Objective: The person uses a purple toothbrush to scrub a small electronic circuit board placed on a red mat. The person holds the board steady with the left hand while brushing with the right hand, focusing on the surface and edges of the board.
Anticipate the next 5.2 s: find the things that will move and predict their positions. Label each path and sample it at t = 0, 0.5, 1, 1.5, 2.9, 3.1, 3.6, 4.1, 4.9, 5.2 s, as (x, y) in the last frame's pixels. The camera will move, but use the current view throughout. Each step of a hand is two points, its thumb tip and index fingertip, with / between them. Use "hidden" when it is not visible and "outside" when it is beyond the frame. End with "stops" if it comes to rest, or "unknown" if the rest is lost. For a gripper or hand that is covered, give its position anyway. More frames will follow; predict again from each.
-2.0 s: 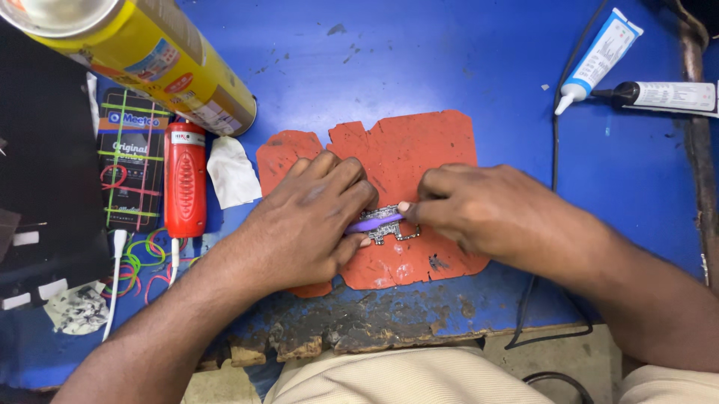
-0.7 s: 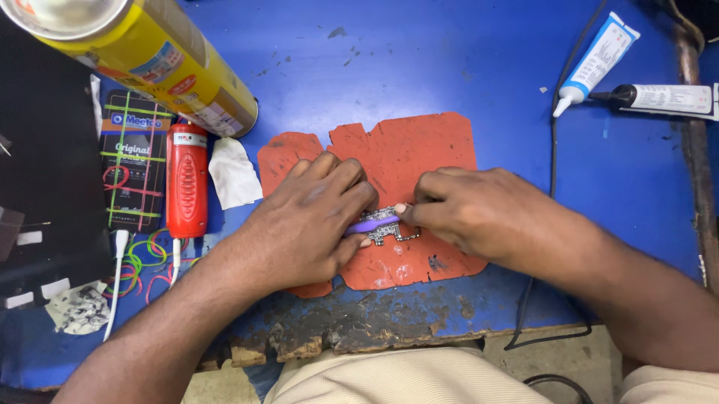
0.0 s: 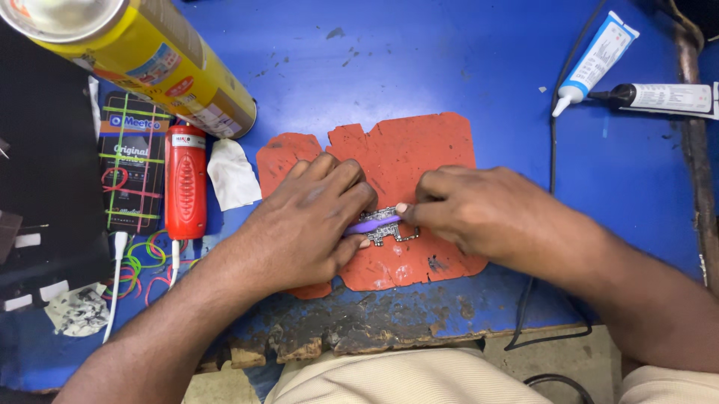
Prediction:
purple toothbrush: (393, 219) (419, 204) (401, 210) (414, 203) (398, 210) (421, 199) (400, 211) (421, 202) (404, 206) (410, 204)
right hand: (451, 225)/(420, 212) (448, 219)/(419, 205) (465, 225)/(422, 208) (451, 218)/(424, 203) (461, 226)/(419, 207) (453, 214)/(427, 200) (460, 223)/(423, 204) (455, 216)/(429, 203) (459, 220)/(420, 201) (453, 214)/(426, 200)

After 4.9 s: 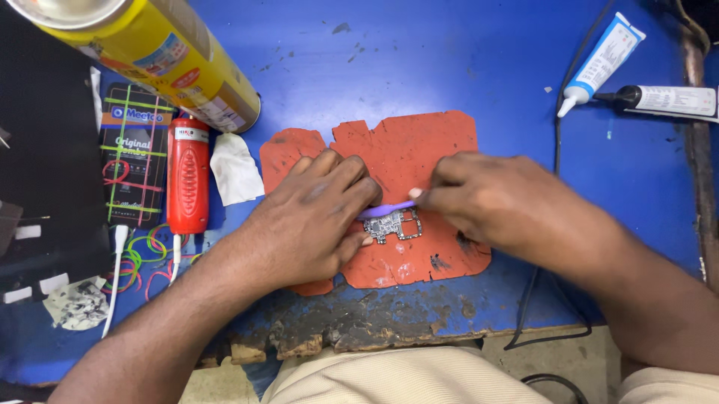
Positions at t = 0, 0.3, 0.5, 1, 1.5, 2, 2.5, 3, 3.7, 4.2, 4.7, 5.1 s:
purple toothbrush: (408, 204) (414, 202) (423, 198) (407, 207) (422, 197) (410, 204) (417, 202) (415, 203) (409, 206) (420, 199) (414, 204) (407, 207)
right hand: (463, 219)/(424, 199) (457, 213)/(429, 198) (458, 213)/(430, 198) (461, 220)/(427, 203) (453, 210)/(428, 196) (449, 213)/(427, 198) (453, 216)/(427, 200) (459, 217)/(422, 196) (467, 219)/(427, 201) (450, 213)/(425, 199) (454, 212)/(426, 197) (467, 225)/(432, 205)

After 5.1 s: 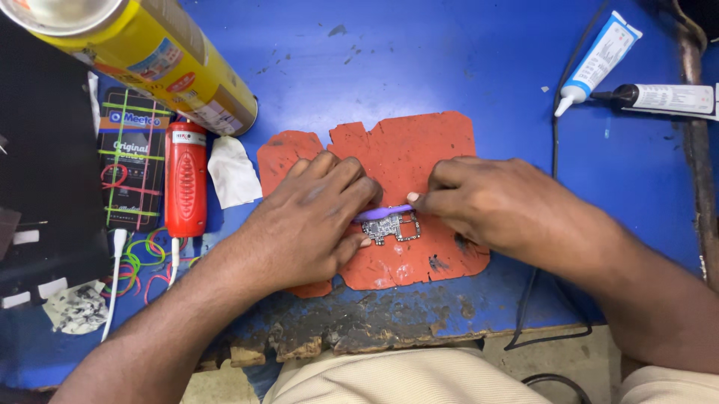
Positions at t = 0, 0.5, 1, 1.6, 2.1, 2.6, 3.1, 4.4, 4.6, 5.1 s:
purple toothbrush: (406, 208) (427, 199) (402, 209) (403, 213) (422, 205) (404, 215) (417, 204) (420, 206) (402, 217) (422, 203)
right hand: (465, 226)/(430, 206) (454, 211)/(429, 197) (461, 223)/(426, 203) (464, 229)/(423, 210) (462, 216)/(431, 205) (463, 226)/(423, 207) (456, 218)/(422, 205) (455, 219)/(434, 210) (456, 223)/(419, 206) (448, 215)/(435, 205)

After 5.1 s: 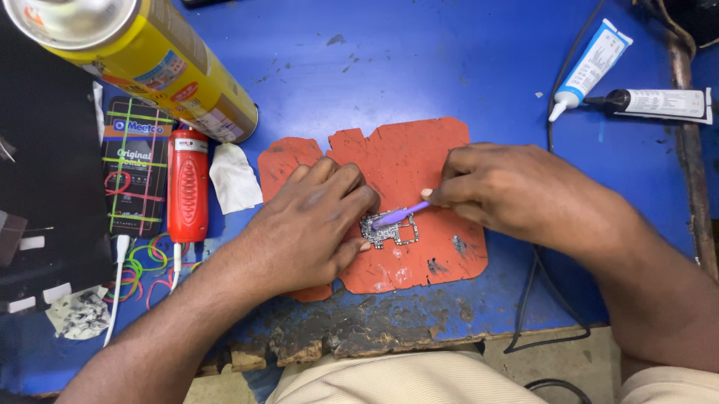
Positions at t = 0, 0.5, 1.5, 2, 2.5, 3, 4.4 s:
purple toothbrush: (420, 206) (404, 219) (400, 219) (418, 207) (402, 219) (417, 208) (409, 215)
right hand: (446, 218)/(433, 209) (463, 228)/(422, 211) (453, 227)/(412, 212) (446, 216)/(424, 206) (459, 231)/(415, 213) (447, 220)/(420, 205) (450, 224)/(420, 210)

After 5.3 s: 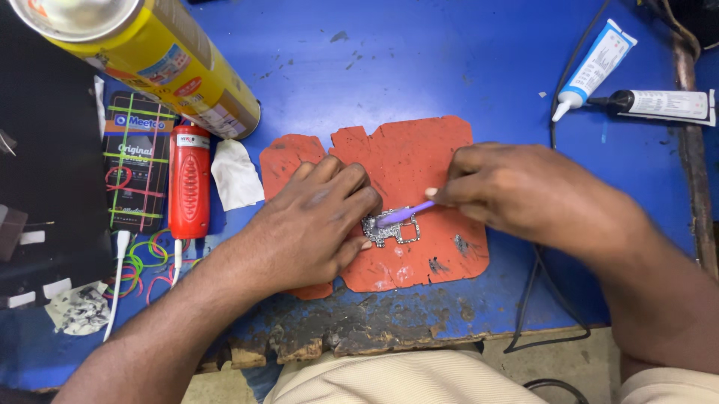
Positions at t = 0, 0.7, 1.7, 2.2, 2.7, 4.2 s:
purple toothbrush: (425, 205) (414, 205) (409, 205) (415, 206) (408, 208) (420, 200)
right hand: (455, 220)/(426, 206) (453, 217)/(427, 201) (459, 223)/(425, 204) (452, 220)/(427, 207) (466, 225)/(432, 206) (467, 193)/(437, 196)

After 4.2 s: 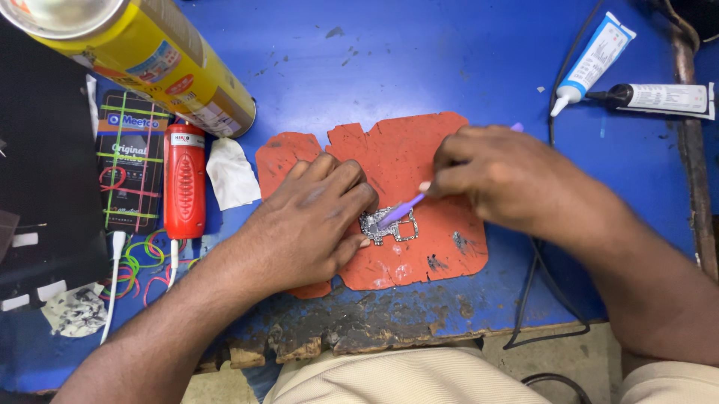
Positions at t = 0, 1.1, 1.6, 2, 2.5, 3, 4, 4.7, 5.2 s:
purple toothbrush: (418, 199) (415, 199) (405, 210) (408, 207) (402, 210) (413, 199) (404, 205) (394, 212) (418, 198)
right hand: (465, 191)/(435, 195) (465, 196)/(427, 195) (463, 212)/(427, 201) (457, 204)/(425, 201) (463, 210)/(426, 200) (455, 195)/(423, 197) (455, 216)/(424, 204) (456, 214)/(417, 207) (459, 199)/(423, 197)

